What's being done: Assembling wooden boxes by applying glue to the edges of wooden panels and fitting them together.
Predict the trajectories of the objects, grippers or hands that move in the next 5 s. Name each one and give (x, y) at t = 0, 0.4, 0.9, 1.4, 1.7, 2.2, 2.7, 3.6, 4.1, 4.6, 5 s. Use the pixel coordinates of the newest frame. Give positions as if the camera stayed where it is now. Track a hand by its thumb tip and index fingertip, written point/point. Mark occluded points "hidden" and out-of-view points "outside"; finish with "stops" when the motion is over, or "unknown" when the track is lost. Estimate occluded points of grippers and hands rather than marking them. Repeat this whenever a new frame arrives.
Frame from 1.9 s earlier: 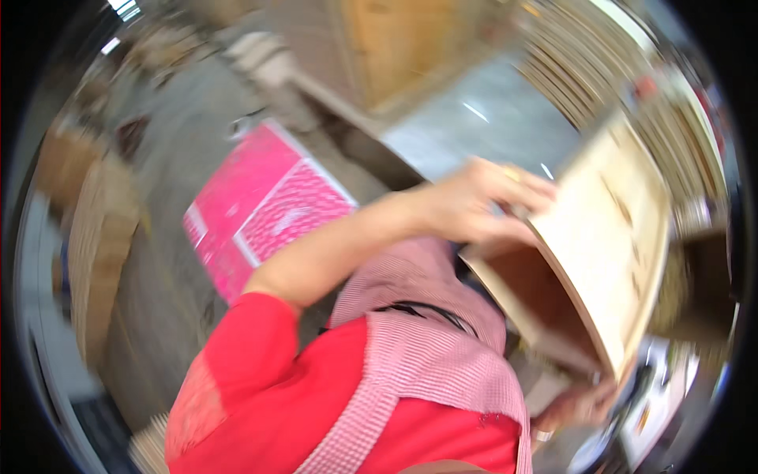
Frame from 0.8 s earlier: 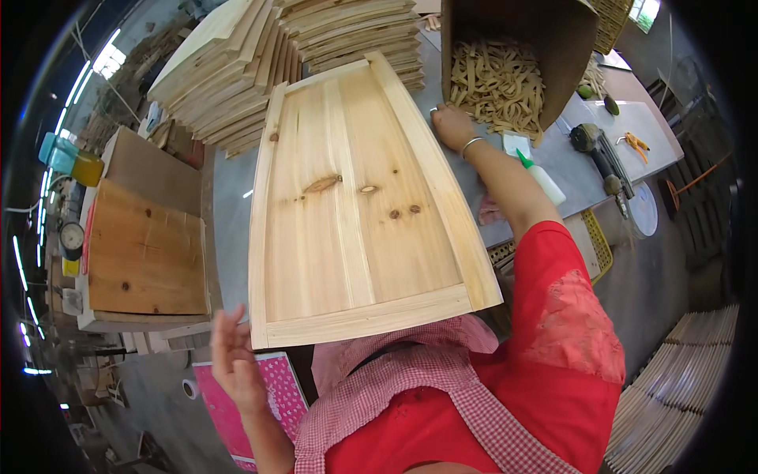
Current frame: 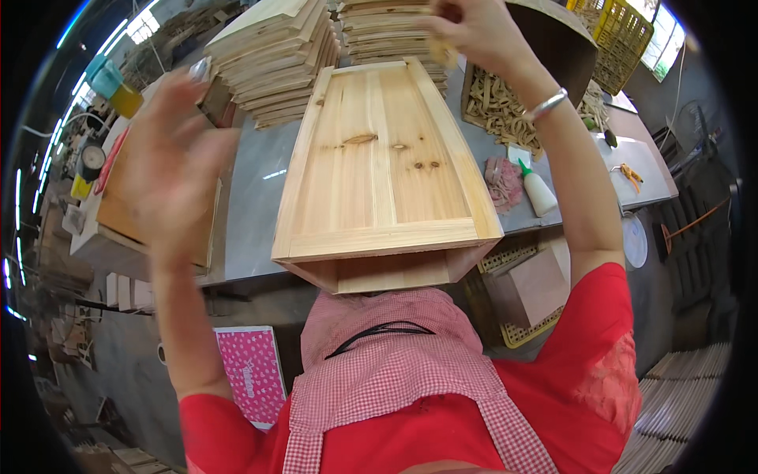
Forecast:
wooden box: (381, 178) (381, 178) (381, 178) (381, 178) (393, 215) (382, 177) (367, 156) (390, 178) (387, 190) (382, 180) (382, 178)
tan rubber band: (442, 50) (309, 290) (349, 227) (394, 205) (397, 193) (381, 198) (376, 172) (354, 138) (379, 90) (372, 131) (372, 131)
left hand: (223, 134)/(183, 75) (210, 273)/(240, 276) (232, 270)/(216, 283) (306, 312)/(315, 291) (315, 297)/(320, 278) (290, 290)/(295, 277) (477, 239)/(492, 215) (294, 268)/(281, 220) (283, 275)/(275, 232) (280, 280)/(268, 242) (278, 268)/(268, 231)
right hand: (423, 22)/(438, 24) (385, 317)/(394, 304) (552, 208)/(556, 219) (488, 272)/(488, 268) (487, 263)/(483, 253) (466, 201)/(468, 183) (457, 111)/(463, 110) (334, 103)/(341, 98) (376, 81)/(381, 76) (478, 125)/(478, 123) (484, 88)/(487, 88)

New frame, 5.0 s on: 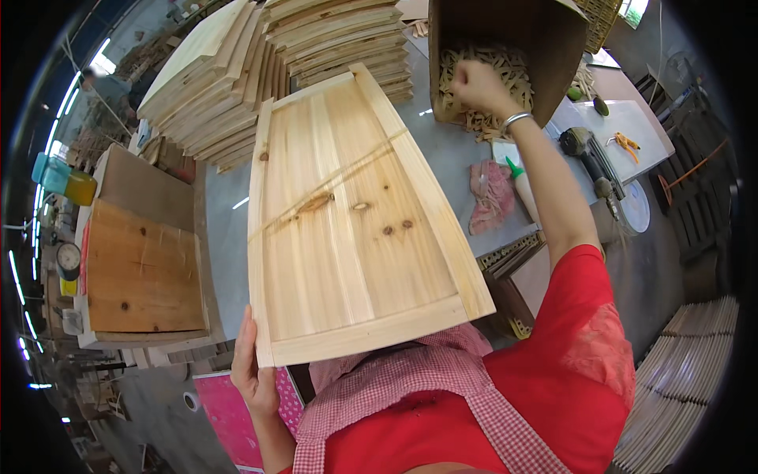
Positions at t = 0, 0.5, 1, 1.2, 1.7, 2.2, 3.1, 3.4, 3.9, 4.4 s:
wooden box: (355, 225) (337, 319) (337, 319) (337, 319) (333, 264) (352, 217) (290, 227) (274, 213) (273, 185) (304, 202)
tan rubber band: (456, 89) (326, 366) (370, 303) (399, 324) (351, 285) stops
left hand: (269, 356)/(250, 319) (332, 406)/(319, 392) (276, 361)/(264, 362) (315, 358)/(318, 342) (266, 327)/(263, 311) (280, 163)/(281, 182) (179, 232)/(190, 215) (201, 246)/(218, 235) (177, 295)/(155, 267) (394, 45)/(364, 40)
right hand: (455, 85)/(458, 83) (357, 397)/(341, 396) (548, 274)/(553, 283) (485, 306)/(489, 304) (498, 261)/(487, 247) (376, 113)/(403, 129) (357, 142)/(382, 92) (347, 162)/(366, 100) (413, 148)/(400, 148) (338, 154)/(341, 162)

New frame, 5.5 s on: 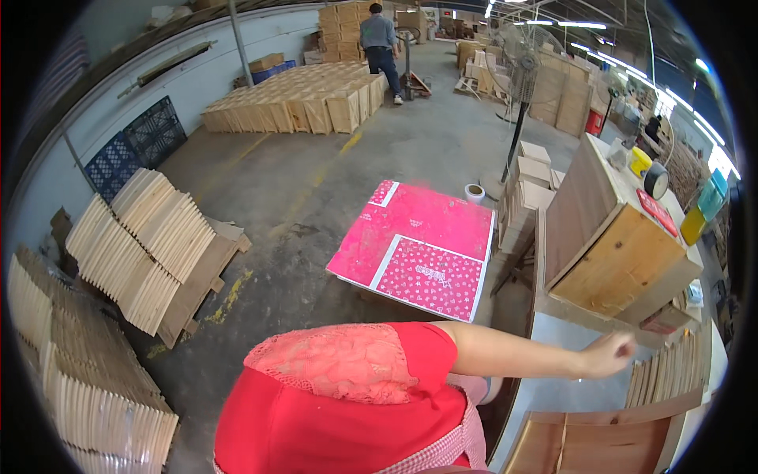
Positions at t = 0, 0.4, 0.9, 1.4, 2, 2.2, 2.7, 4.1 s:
wooden box: (598, 441) (598, 441) (598, 441) hidden hidden hidden (636, 471) (642, 466)
left hand: (624, 362)/(626, 355) (600, 410)/(593, 412) (631, 411)/(630, 411) unknown
right hand: (611, 259)/(609, 249) (637, 314)/(637, 293) (669, 412)/(680, 385) unknown

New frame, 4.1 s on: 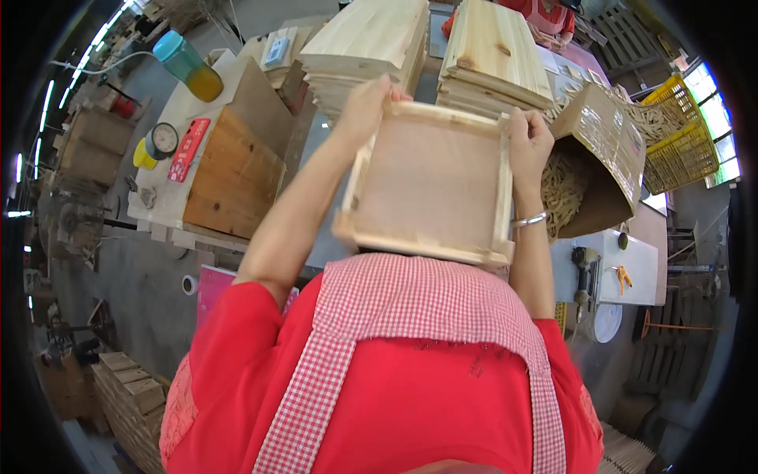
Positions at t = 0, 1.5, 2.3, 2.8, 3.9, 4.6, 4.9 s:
wooden box: (429, 184) (432, 195) (419, 185) (419, 185) (419, 185) (411, 188) (415, 191)
tan rubber band: hidden hidden (442, 115) (422, 90) (408, 214) (410, 245) (410, 245)
left hand: (383, 79)/(393, 103) (394, 121)/(396, 109) (447, 113)/(449, 105) (336, 104)/(316, 108) (360, 248)/(336, 228) (326, 233)/(321, 201) (319, 242)/(322, 223)
right hand: (511, 110)/(508, 126) (554, 161)/(550, 163) (458, 120)/(438, 86) (518, 116)/(549, 130) (493, 215)/(517, 208) (491, 250)/(498, 223) (493, 253)/(497, 238)

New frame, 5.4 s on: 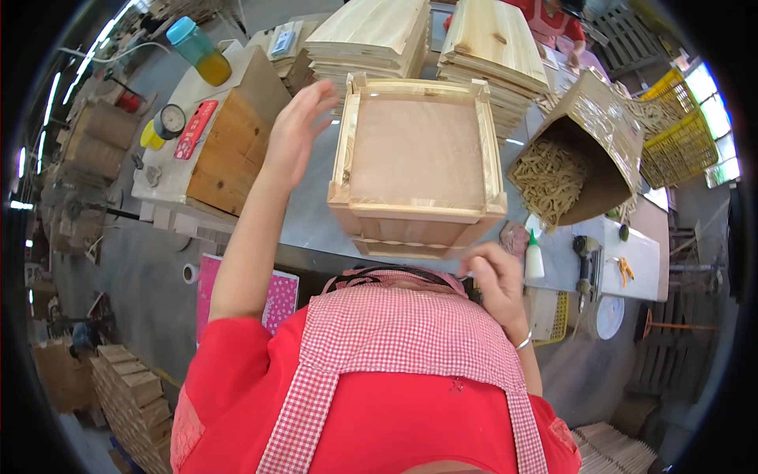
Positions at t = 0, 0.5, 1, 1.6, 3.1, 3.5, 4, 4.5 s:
wooden box: (417, 164) (445, 177) (433, 170) (416, 155) (397, 129) (383, 114) (415, 114) (412, 114)
left hand: (313, 90)/(333, 84) (332, 106)/(368, 128) (371, 92)/(388, 88) (342, 108)/(358, 111) (297, 134)/(324, 127) (281, 83)/(290, 70) (453, 177)/(481, 138) (450, 178)/(476, 141)
right hand: (475, 261)/(466, 256) (530, 209)/(530, 192) (517, 172)/(522, 144) (493, 164)/(493, 144) (453, 212)/(437, 200) (488, 140)/(459, 145) (479, 160)/(471, 170) (461, 191)/(474, 164)

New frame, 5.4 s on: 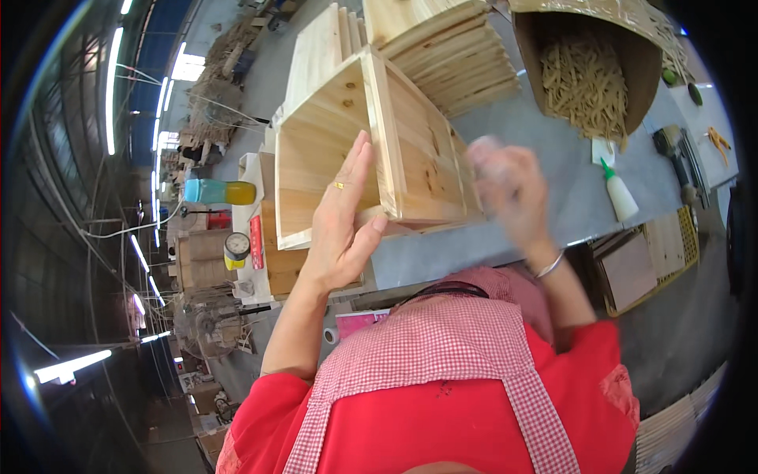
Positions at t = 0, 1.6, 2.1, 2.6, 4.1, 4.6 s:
wooden box: (367, 154) (366, 151) (394, 133) (426, 112) (432, 99) (385, 154)
pink rag: (488, 166) (570, 185) stops
left hand: (380, 220)/(368, 147) (391, 67)/(373, 50) (421, 53)/(400, 44) (183, 284)/(174, 297) (167, 286)/(161, 284) (290, 166)/(303, 157)
right hand: (492, 178)/(490, 158) (398, 39)/(404, 49) (410, 18)/(417, 21) (429, 8)/(432, 9) (431, 3)/outside (372, 32)/(373, 18)

